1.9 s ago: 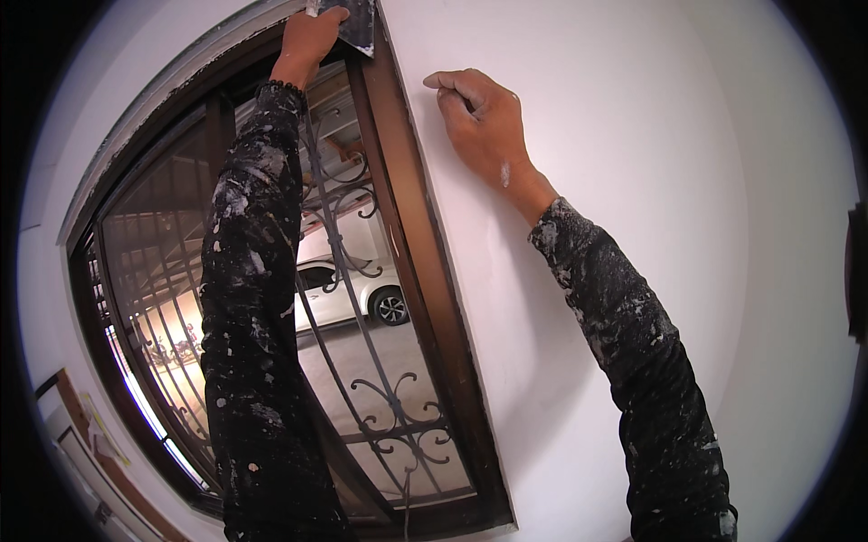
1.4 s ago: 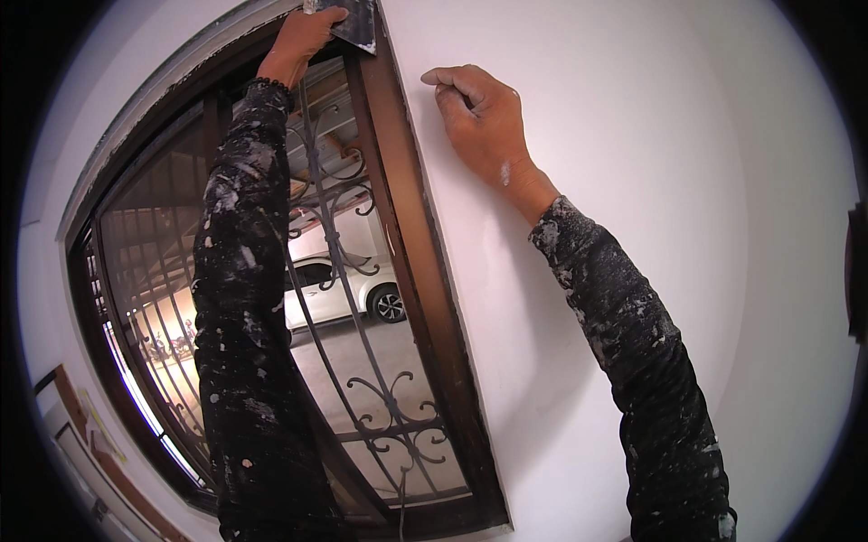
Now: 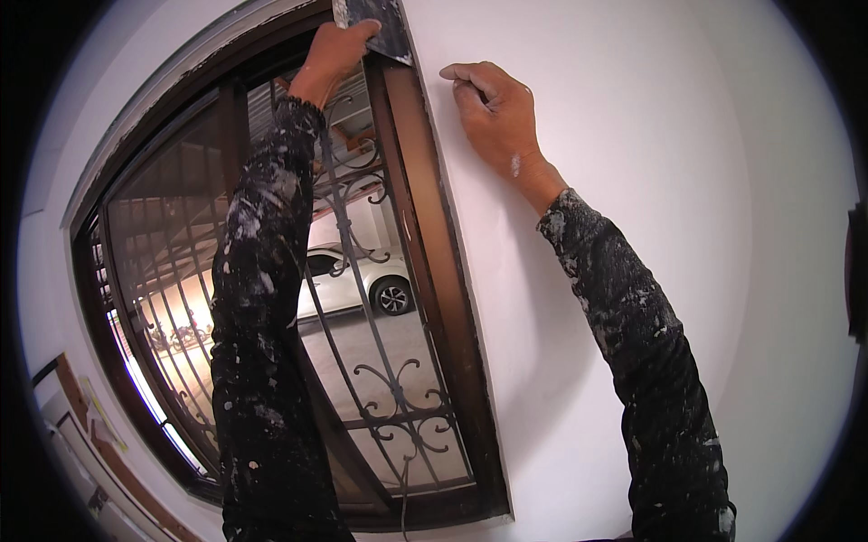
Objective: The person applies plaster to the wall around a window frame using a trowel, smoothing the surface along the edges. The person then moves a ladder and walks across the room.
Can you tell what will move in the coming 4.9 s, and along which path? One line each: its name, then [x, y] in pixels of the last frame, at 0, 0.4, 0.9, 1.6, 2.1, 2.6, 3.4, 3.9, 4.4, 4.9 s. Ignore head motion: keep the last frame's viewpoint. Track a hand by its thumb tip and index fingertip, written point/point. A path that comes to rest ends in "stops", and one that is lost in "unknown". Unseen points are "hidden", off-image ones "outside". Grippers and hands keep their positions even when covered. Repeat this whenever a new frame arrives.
plaster-covered metal scraper trowel: [376, 27] [319, 106] [471, 28] [494, 43] outside outside [414, 14] stops
left hand: [377, 28]/[367, 48] [332, 114]/[328, 122] [385, 67]/[395, 18] [391, 13]/[388, 13] [394, 41]/[396, 10] [406, 59]/[412, 41] [390, 54]/[390, 29] stops
right hand: [464, 88]/[447, 78] [444, 90]/[439, 81] [482, 42]/[462, 51] [484, 66]/[481, 68] outside outside outside outside outside outside

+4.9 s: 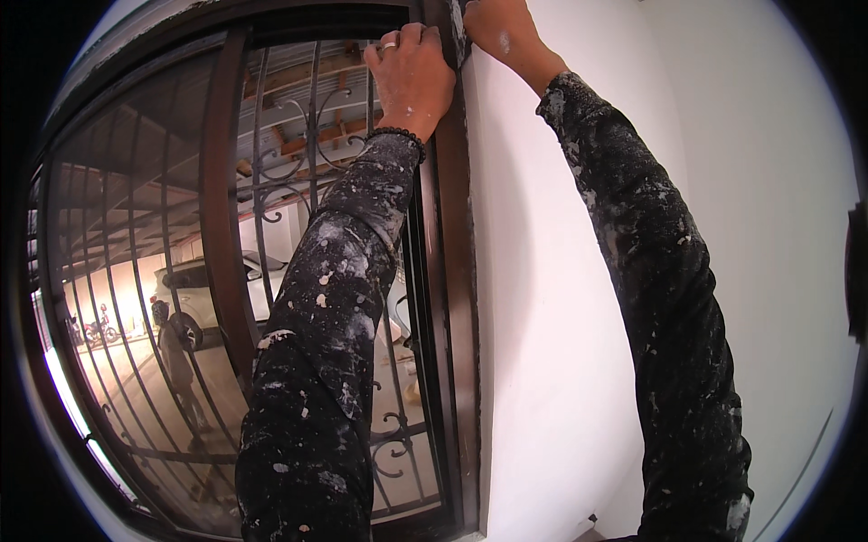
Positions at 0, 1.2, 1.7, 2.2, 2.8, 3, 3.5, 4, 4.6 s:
plaster-covered metal scraper trowel: [460, 30] [474, 46] [474, 65] [475, 76] [431, 165] [436, 145] [456, 146] [461, 145] [457, 125]
left hand: [428, 60]/[431, 30] [422, 65]/[416, 29] [423, 62]/[420, 29] [425, 58]/[420, 22] [416, 80]/[411, 58] [385, 113]/[385, 88] [380, 141]/[390, 124] [388, 140]/[397, 121] [456, 238]/[437, 178]
right hand: [473, 7]/outside [489, 43]/outside [488, 67]/[508, 15] [486, 69]/[508, 14] [440, 211]/[447, 159] [447, 194]/[456, 158] [453, 196]/[467, 174] [454, 195]/[466, 178] [437, 176]/[458, 159]

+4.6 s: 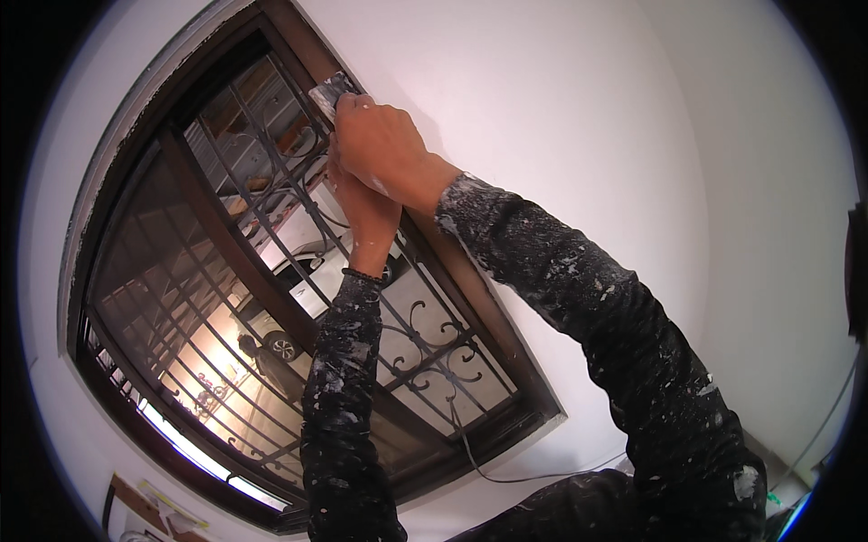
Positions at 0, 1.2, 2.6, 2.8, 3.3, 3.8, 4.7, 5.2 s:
plaster-covered metal scraper trowel: [335, 98] [307, 62] [303, 152] [295, 172] [351, 199] [365, 155] [408, 151] [394, 140]
left hand: [400, 168]/[356, 137] [388, 170]/[343, 154] [434, 219]/[388, 198] [429, 241]/[376, 216] [350, 198]/[357, 201] [346, 141]/[352, 157] [367, 261]/[389, 210] [388, 292]/[403, 271]
right hand: [344, 141]/[354, 118] [318, 101]/[321, 93] [336, 159]/[335, 137] [345, 195]/[333, 151] [429, 178]/[401, 140] [463, 124]/[444, 103] [410, 156]/[421, 156] [392, 157]/[404, 146]

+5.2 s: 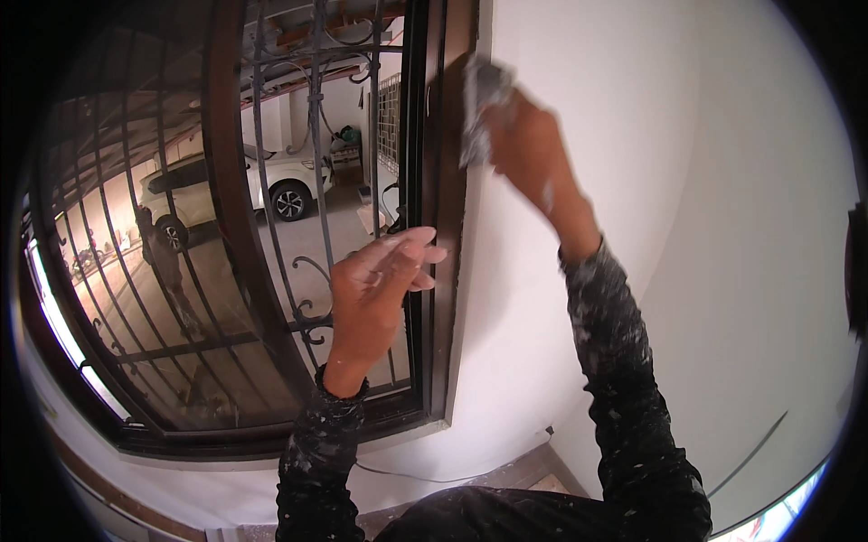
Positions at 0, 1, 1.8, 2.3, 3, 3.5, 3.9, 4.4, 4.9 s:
plaster-covered metal scraper trowel: [486, 108] [525, 273] [536, 332] [509, 336] [492, 396] [462, 379] [466, 358] [462, 387] [475, 380]
left hand: [411, 248]/[423, 232] [458, 106]/[387, 68] [477, 357]/[440, 323] [417, 444]/[402, 415] [438, 398]/[426, 385] [469, 393]/[459, 398] [468, 381]/[463, 374] [466, 403]/[456, 408] [481, 404]/[463, 409]
right hand: [477, 122]/[485, 118] [530, 295]/[526, 287] [539, 361]/[539, 356] [508, 360]/[511, 341] [488, 420]/[493, 399] [443, 416]/[467, 377] [435, 412]/[466, 363] [439, 429]/[472, 381] [451, 422]/[479, 386]

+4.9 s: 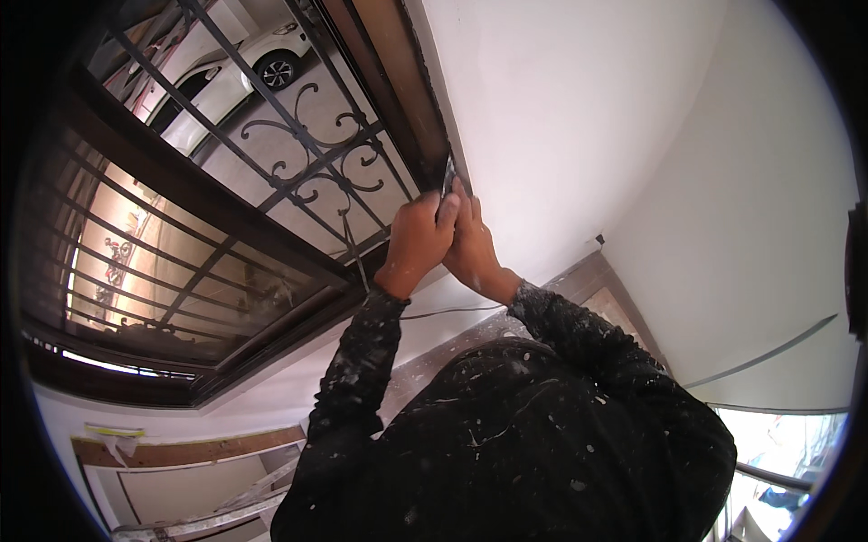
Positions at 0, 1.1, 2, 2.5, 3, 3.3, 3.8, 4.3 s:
plaster-covered metal scraper trowel: [449, 183] [503, 239] [483, 240] [458, 226] [510, 266] [526, 277] [452, 240] [447, 253]
left hand: [457, 210]/[444, 219] [462, 200]/[445, 216] [451, 200]/[439, 220] [436, 201]/[425, 217] [459, 208]/[398, 175] [459, 242]/[420, 209] [425, 352]/[420, 338] [376, 414]/[374, 407]
right hand: [440, 237]/[458, 189] [505, 261]/[505, 251] [486, 253]/[485, 231] [473, 254]/[471, 230] [512, 286]/[511, 269] [531, 297]/[528, 286] [471, 247]/[466, 246] [472, 242]/[472, 243]

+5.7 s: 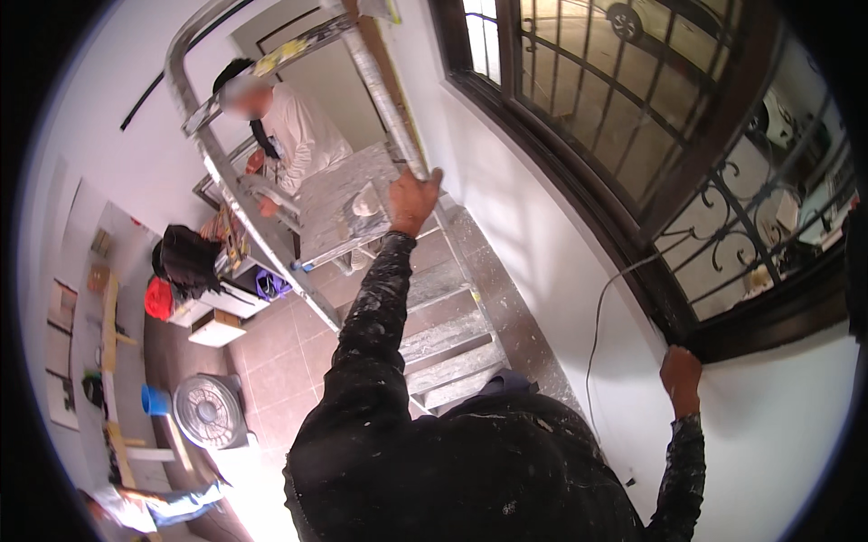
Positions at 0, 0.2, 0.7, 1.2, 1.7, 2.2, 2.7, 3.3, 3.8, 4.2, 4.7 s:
plaster-covered metal scraper trowel: [666, 344] [659, 347] [666, 332] [655, 333] [637, 297] [623, 310] [593, 247] [613, 264] [605, 253] [582, 227] [564, 196]
left hand: [439, 172]/[420, 175] [449, 173]/[423, 176] [435, 198]/[432, 182] [446, 192]/[438, 181] [448, 196]/[436, 184] [447, 196]/[434, 183] [441, 193]/[434, 181] [446, 195]/[436, 180] [447, 196]/[431, 180] stops
right hand: [668, 358]/[669, 362] [664, 360]/[666, 365] [674, 352]/[673, 350] [660, 358]/[660, 360] [645, 319]/[649, 317] [629, 323]/[631, 324] [606, 264]/[612, 262] [625, 279]/[628, 280] [613, 269]/[614, 268] [593, 239]/[594, 236] [573, 210]/[575, 205]

